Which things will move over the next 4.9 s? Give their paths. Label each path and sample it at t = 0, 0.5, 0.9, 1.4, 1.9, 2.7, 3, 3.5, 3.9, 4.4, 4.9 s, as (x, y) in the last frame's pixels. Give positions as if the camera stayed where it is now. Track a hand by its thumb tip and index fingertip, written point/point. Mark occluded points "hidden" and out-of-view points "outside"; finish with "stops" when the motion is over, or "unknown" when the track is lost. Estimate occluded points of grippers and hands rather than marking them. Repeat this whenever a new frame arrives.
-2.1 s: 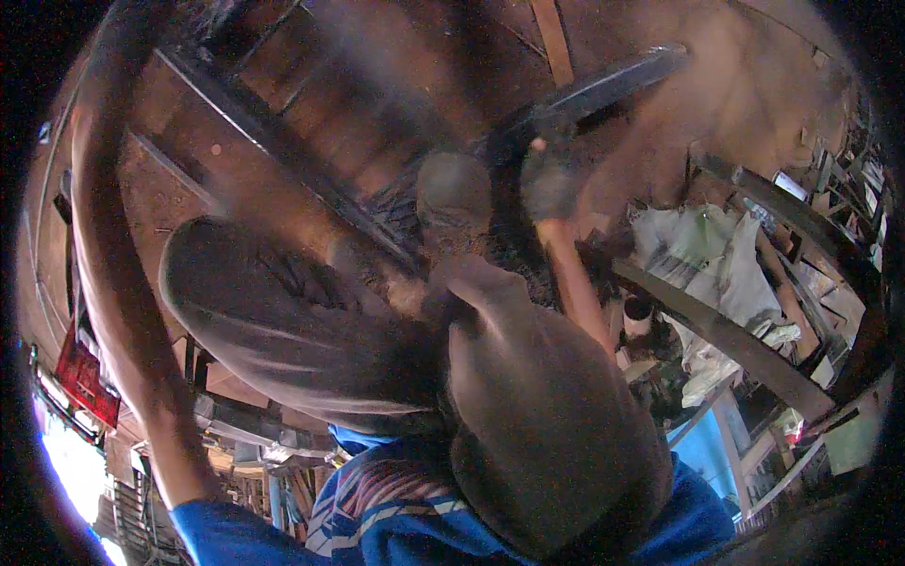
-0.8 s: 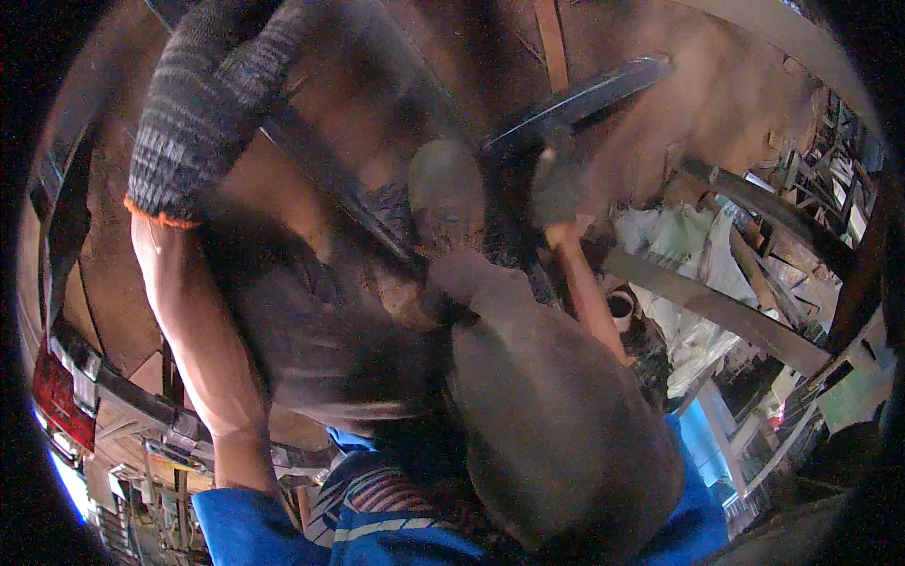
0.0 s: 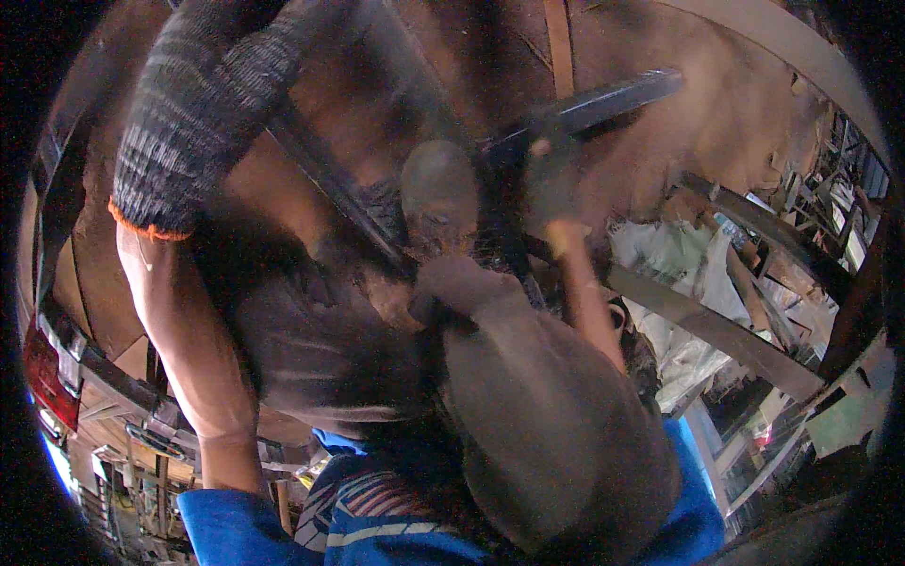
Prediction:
left hand: outside/(324, 1) (206, 242)/(209, 229) (208, 269)/(208, 256) (217, 236)/(215, 226) (221, 209)/(215, 202) (222, 173)/(214, 165) (226, 174)/(215, 163) (234, 185)/(222, 169) (232, 183)/(217, 164) (246, 165)/(231, 142) (234, 172)/(217, 144)
right hand: (552, 134)/(557, 124) (549, 103)/(560, 112) (566, 107)/(572, 114) (595, 83)/(600, 89) (568, 120)/(567, 105) (642, 67)/(651, 67) (630, 70)/(623, 73) (634, 90)/(619, 88) (625, 85)/(605, 84) (599, 115)/(587, 119) (544, 154)/(532, 149)

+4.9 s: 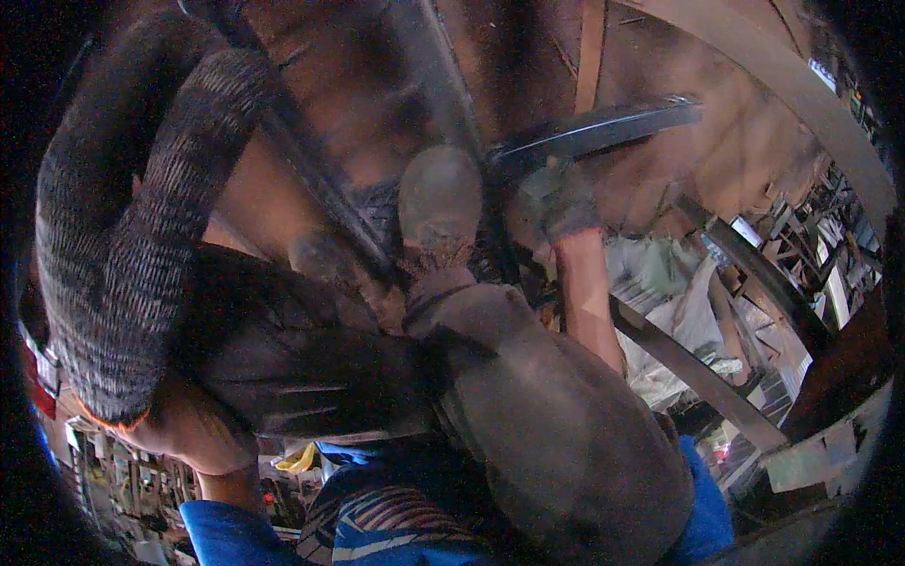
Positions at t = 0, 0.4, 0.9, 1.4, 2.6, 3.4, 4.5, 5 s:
small gray sanding block: hidden hidden hidden (593, 129) (677, 108) (686, 116) (603, 131) (596, 168)
left hand: (220, 223)/(194, 171) (221, 240)/(190, 185) (203, 263)/(168, 199) (203, 183)/(178, 132) (138, 124)/(141, 115) (187, 87)/(183, 57) outside outside
right hand: (552, 168)/(542, 161) (542, 166)/(539, 160) (542, 196)/(540, 182) (562, 150)/(582, 116) (652, 87)/(682, 97) (658, 99)/(684, 108) (551, 135)/(585, 124) (579, 156)/(589, 149)

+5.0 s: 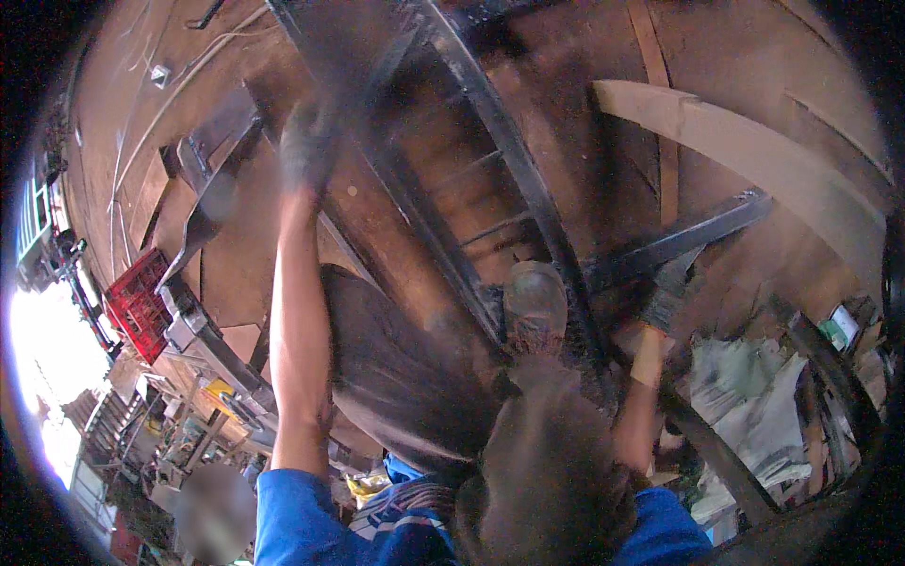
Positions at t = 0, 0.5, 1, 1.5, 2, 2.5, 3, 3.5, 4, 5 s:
small gray sanding block: (680, 267) (571, 279) (559, 256) (544, 231) (526, 203) (503, 148) (463, 77) (482, 110) (526, 188) (577, 297)
left hand: (321, 102)/(316, 108) (305, 77)/(282, 100) (323, 94)/(297, 78) (311, 107)/(294, 78) (317, 104)/(294, 88) (316, 98)/(301, 92) (322, 96)/(309, 88) (317, 86)/(287, 95) (320, 100)/(295, 86) (317, 100)/(292, 75)
right hand: (665, 257)/(674, 249) (568, 303)/(574, 266) (499, 178)/(501, 153) (488, 215)/(503, 162) (497, 220)/(506, 173) (470, 175)/(486, 116) (441, 120)/(457, 78) (463, 150)/(477, 87) (445, 119)/(452, 69) (572, 320)/(581, 295)

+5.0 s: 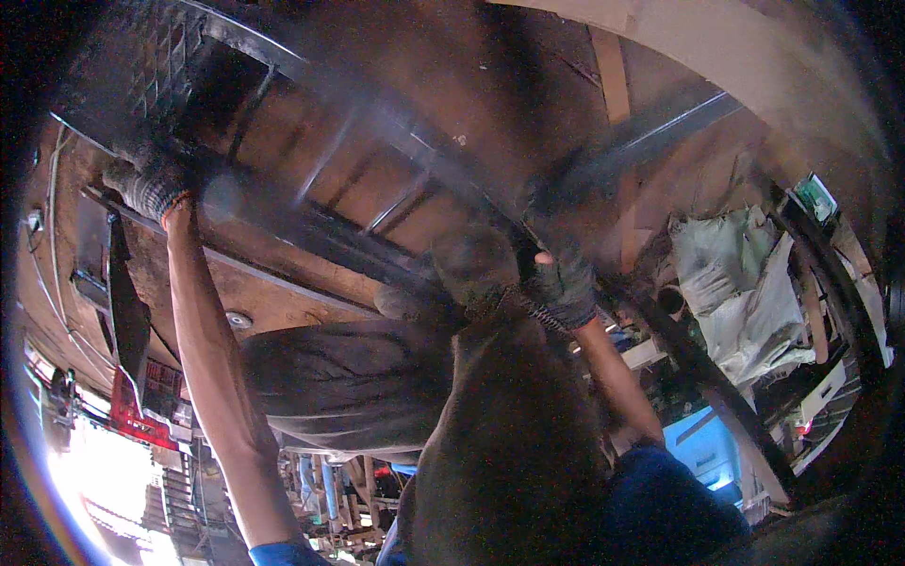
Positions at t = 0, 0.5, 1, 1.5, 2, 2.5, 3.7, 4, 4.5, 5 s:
small gray sanding block: (536, 235) (550, 245) (545, 243) (489, 161) (535, 218) (546, 215) (515, 192) (537, 224) (540, 217) (563, 252)
left hand: (164, 134)/(126, 131) (168, 127)/(129, 127) (161, 123)/(124, 127) (160, 121)/(133, 141) (145, 140)/(121, 154) (143, 130)/(129, 145) (156, 108)/(119, 122) (155, 107)/(118, 123) (157, 112)/(119, 129) (165, 112)/(125, 130)
right hand: (535, 264)/(539, 231) (538, 254)/(530, 228) (531, 243)/(528, 220) (508, 210)/(506, 187) (534, 230)/(526, 210) (535, 218)/(532, 200) (520, 233)/(522, 212) (541, 236)/(531, 214) (549, 245)/(540, 232) (558, 249)/(550, 227)

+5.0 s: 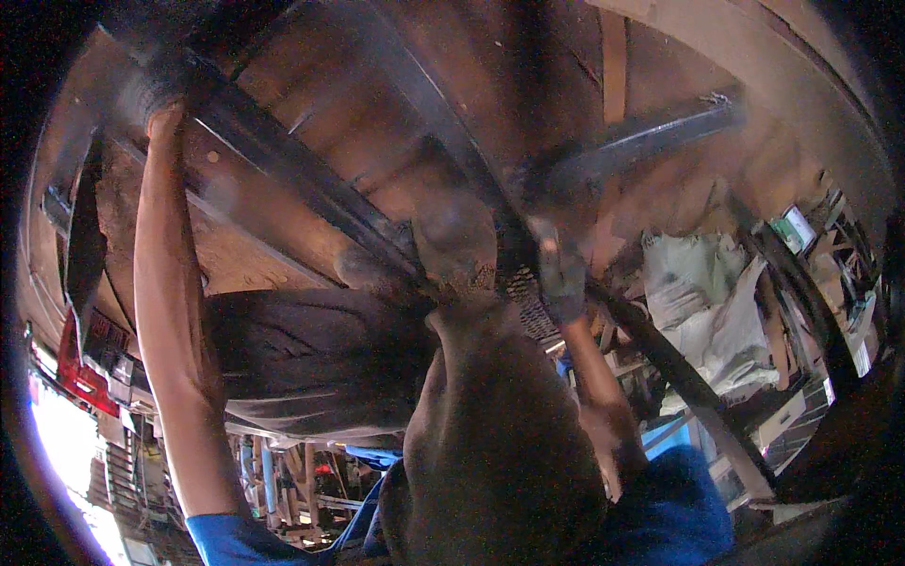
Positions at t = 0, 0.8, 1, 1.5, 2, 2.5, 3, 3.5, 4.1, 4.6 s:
small gray sanding block: (544, 238) (529, 199) (525, 190) (515, 167) outside (456, 53) (447, 17) outside outside hidden
left hand: (175, 39)/(132, 49) (165, 38)/(124, 47) (165, 42)/(124, 51) (158, 66)/(123, 77) (160, 32)/(140, 45) (143, 33)/(145, 42) (149, 20)/(158, 32) (176, 40)/(168, 51) (170, 73)/(162, 77) (149, 63)/(155, 79)
right hand: (541, 233)/(533, 212) (536, 239)/(532, 230) (542, 252)/(542, 235) (499, 174)/(502, 173) (406, 5)/(407, 2) (456, 74)/(450, 58) (441, 39)/(453, 30) outside outside outside

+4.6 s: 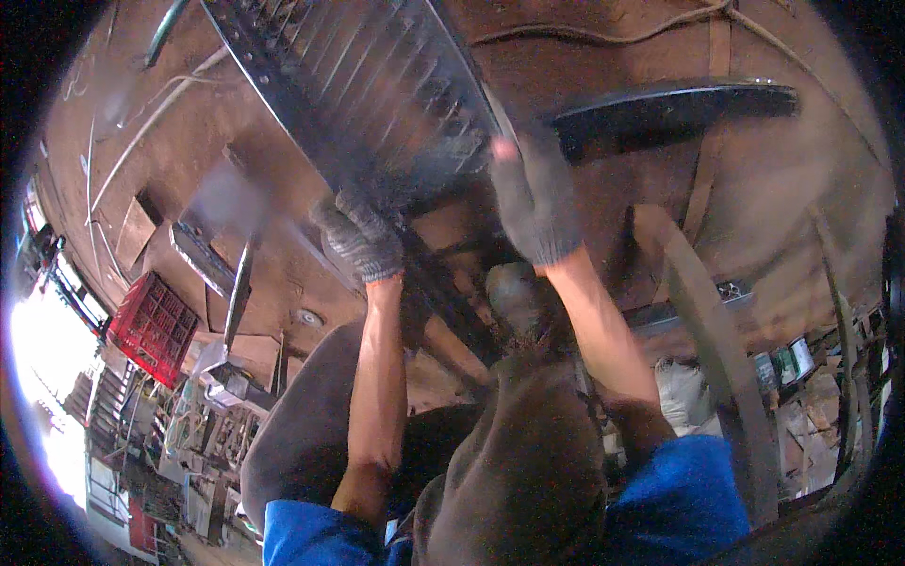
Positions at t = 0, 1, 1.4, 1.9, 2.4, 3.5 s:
small gray sanding block: (499, 117) (506, 143) (581, 234) (574, 133) (562, 106) (566, 128)
left hand: (345, 194)/(342, 199) (355, 191)/(350, 197) (351, 186)/(354, 190) (359, 183)/(356, 178) stops
right hand: (495, 163)/(495, 121) (504, 169)/(505, 149) (585, 247)/(594, 218) (558, 158)/(563, 113) (542, 133)/(578, 109) (539, 142)/(566, 108)

